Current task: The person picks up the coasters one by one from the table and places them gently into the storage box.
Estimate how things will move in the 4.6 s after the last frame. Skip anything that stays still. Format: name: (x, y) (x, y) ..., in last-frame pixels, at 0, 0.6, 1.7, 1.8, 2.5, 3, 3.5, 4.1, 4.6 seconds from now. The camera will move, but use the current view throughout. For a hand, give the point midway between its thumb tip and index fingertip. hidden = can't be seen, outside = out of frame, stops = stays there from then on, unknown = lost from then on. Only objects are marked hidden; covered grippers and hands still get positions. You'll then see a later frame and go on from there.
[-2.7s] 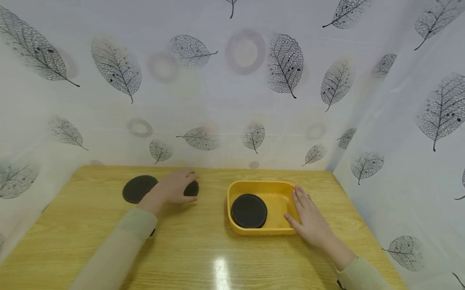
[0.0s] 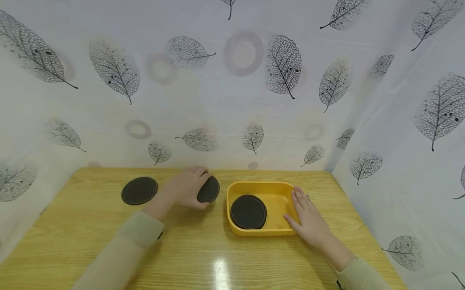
round black coaster: (204, 189) (230, 193) (249, 208) stops
left hand: (209, 190) (234, 194) (257, 209) (257, 210) (256, 212) (250, 202) (231, 193) (195, 185) (173, 184)

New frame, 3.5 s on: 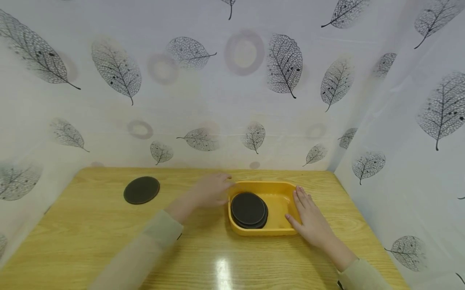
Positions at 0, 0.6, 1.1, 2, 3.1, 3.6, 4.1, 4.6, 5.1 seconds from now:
round black coaster: (142, 190) (142, 190) (142, 190) (144, 189) (147, 191) (161, 188) (183, 188) (206, 192) (230, 197)
left hand: (232, 193) (196, 185) (174, 184) (156, 187) (155, 190) (168, 187) (190, 188) (213, 193) (237, 200)

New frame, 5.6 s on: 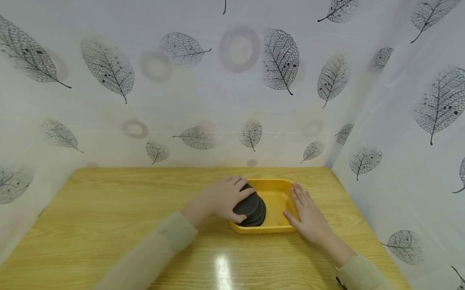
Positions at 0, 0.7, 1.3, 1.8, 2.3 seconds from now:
left hand: (251, 204) (257, 209) (259, 210) (259, 209) (252, 204)

